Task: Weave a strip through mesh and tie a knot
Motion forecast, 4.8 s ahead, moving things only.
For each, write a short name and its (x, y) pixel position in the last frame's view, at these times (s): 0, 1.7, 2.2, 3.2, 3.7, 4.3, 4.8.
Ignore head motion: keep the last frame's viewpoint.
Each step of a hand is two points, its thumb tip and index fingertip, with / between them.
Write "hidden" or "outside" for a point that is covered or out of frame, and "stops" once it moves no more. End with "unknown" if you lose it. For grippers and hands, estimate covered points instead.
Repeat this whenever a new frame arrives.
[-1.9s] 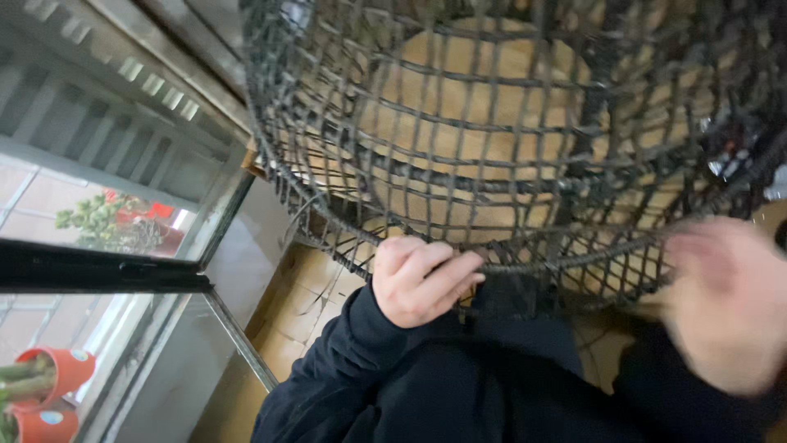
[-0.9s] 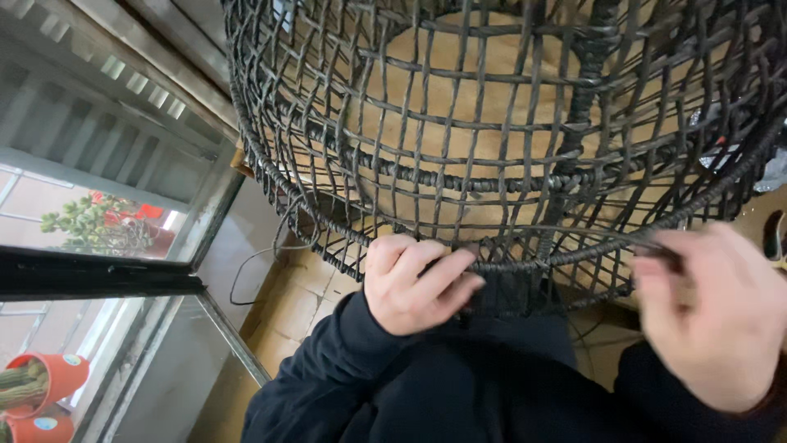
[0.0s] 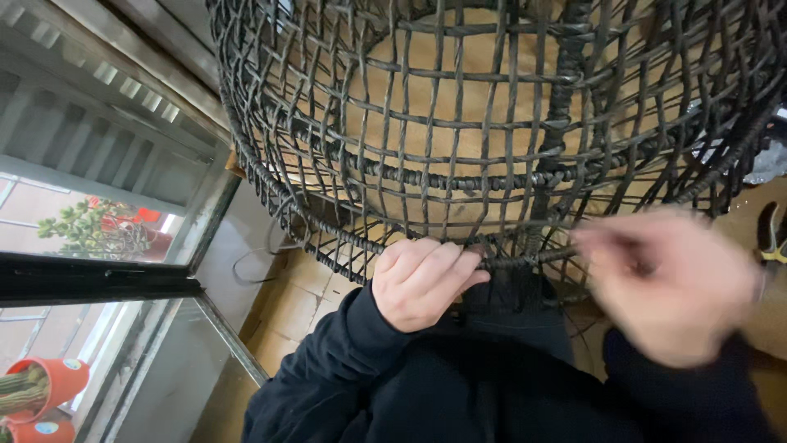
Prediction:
long black weaving strip: (541, 223) (570, 227) (517, 231) (516, 237) (524, 231) (534, 234) (517, 236)
right hand: (558, 238)/(566, 248) (609, 256)/(636, 231) (546, 239)/(559, 243) (532, 252)/(551, 238) (544, 247)/(557, 241) (535, 269)/(580, 242) (534, 255)/(564, 249)

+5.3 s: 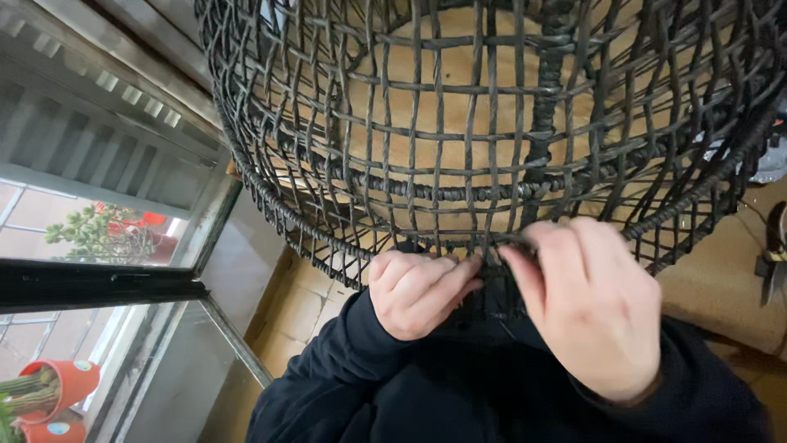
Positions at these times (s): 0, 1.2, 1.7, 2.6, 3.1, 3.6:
black woven mesh basket: (480, 141) (299, 174) (292, 143) (321, 132) (357, 132) (361, 132)
long black weaving strip: (507, 240) hidden hidden (390, 216) (402, 221) (497, 230)
left hand: (480, 283)/(475, 267) (273, 241)/(288, 214) (242, 201)/(265, 180) (271, 178)/(280, 188) (286, 180)/(284, 194) (332, 211)/(343, 215)

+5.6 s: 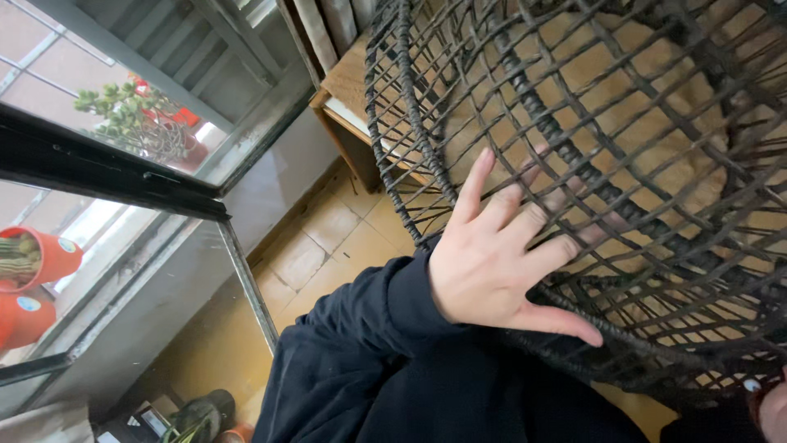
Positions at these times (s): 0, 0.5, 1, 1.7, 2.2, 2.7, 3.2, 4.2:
black woven mesh basket: (584, 178) (576, 180) (685, 167) (743, 216) (696, 189) (639, 177) (622, 197) (621, 210)
long black weaving strip: (701, 345) (698, 350) (694, 359) outside (691, 300) (641, 297) (662, 320) (640, 309)
left hand: (595, 356)/(575, 241) (600, 370)/(588, 238) (646, 387)/(643, 328) (707, 369)/(677, 344) (581, 316)/(561, 276) (581, 249)/(561, 265) (628, 418)/(618, 376) (615, 357)/(632, 332)

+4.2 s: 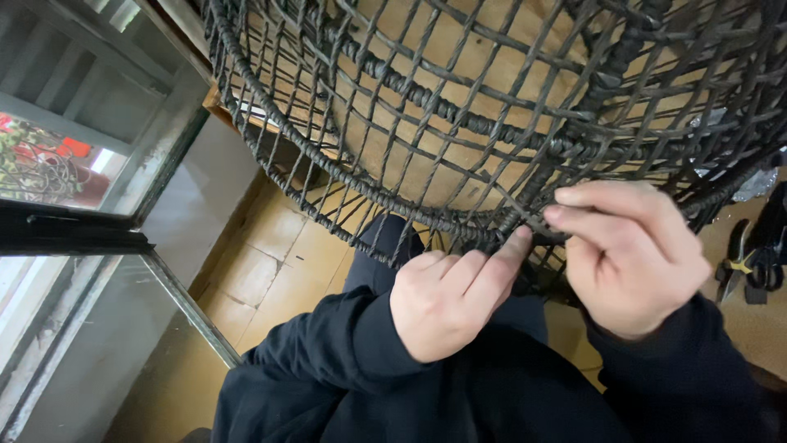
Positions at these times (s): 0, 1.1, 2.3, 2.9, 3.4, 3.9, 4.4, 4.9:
black woven mesh basket: (492, 123) (474, 123) (482, 107) (473, 127) (474, 120) (490, 133) (500, 121) (496, 123)
long black weaving strip: (529, 215) (541, 209) (520, 216) (521, 208) (516, 205) (521, 201) (539, 353) (522, 384)
left hand: (518, 267)/(526, 239) (490, 273)/(506, 268) (524, 252)/(502, 210) (520, 259)/(513, 187) (520, 263)/(521, 172) (500, 230)/(497, 226) (510, 215)/(485, 225) (477, 216)/(495, 219)
right hand: (576, 197)/(556, 216) (562, 224)/(563, 205) (546, 210)/(551, 197) (552, 204)/(547, 203) (551, 189)/(558, 198) (539, 203)/(546, 200) (557, 200)/(571, 205) (526, 278)/(538, 246)

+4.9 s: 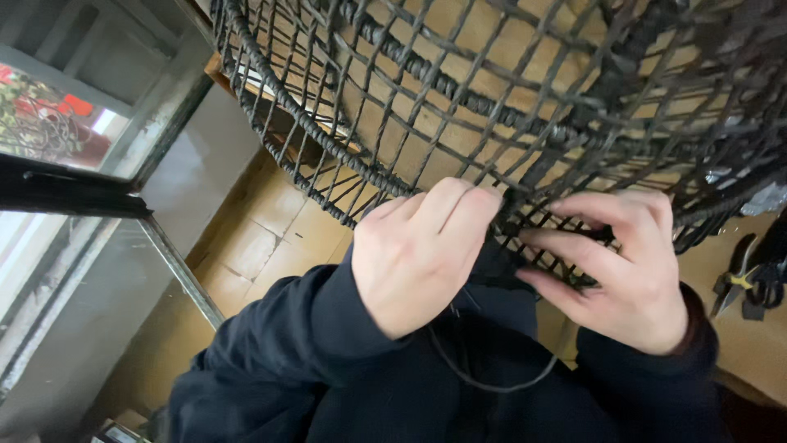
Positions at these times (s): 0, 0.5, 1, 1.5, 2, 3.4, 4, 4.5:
long black weaving strip: (498, 386) (529, 408) (556, 401) (499, 352) (463, 310) (434, 403) (470, 366) (404, 338)
left hand: (470, 208)/(487, 213) (469, 213)/(478, 202) (489, 225)/(482, 222) (465, 228)/(460, 210) (438, 227)/(449, 232) (478, 373)/(456, 354) (462, 327)/(493, 315) (446, 315)/(477, 322)
right hand: (516, 277)/(532, 245) (558, 307)/(538, 278) (603, 281)/(615, 268) (576, 251)/(580, 246) (474, 322)/(490, 295) (483, 312)/(471, 275) (482, 323)/(460, 293) (471, 277)/(476, 238)

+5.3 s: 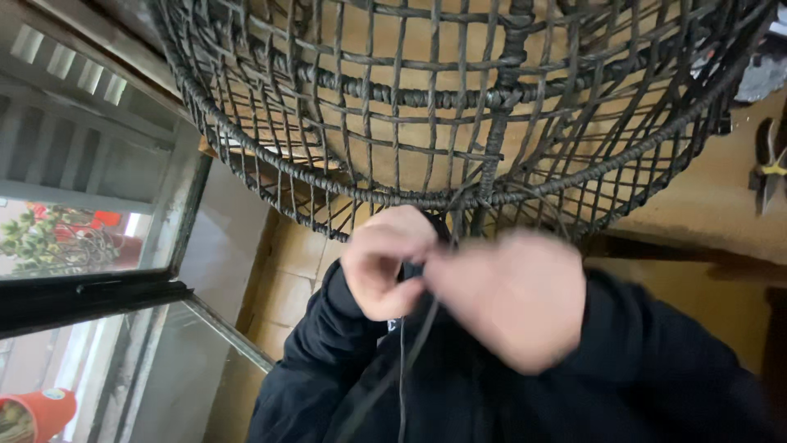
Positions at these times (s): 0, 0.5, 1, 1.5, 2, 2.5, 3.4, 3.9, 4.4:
long black weaving strip: (424, 326) (442, 339) (454, 315) (461, 309) (452, 311) (444, 299) (447, 267) (450, 275) (385, 309)
left hand: (428, 278)/(436, 256) (435, 323)/(459, 313) (380, 423)/(412, 411) (435, 374)/(465, 365) (415, 407)/(451, 416) (377, 395)/(398, 390) (412, 338)/(437, 335) (423, 352)/(449, 358) (463, 247)/(473, 223)
right hand: (444, 301)/(434, 274) (474, 251)/(456, 237) (461, 254)/(446, 233) (470, 267)/(447, 251) (480, 260)/(450, 223) (461, 266)/(455, 256) (471, 236)/(463, 212) (484, 234)/(470, 205) (494, 204)/(487, 190)

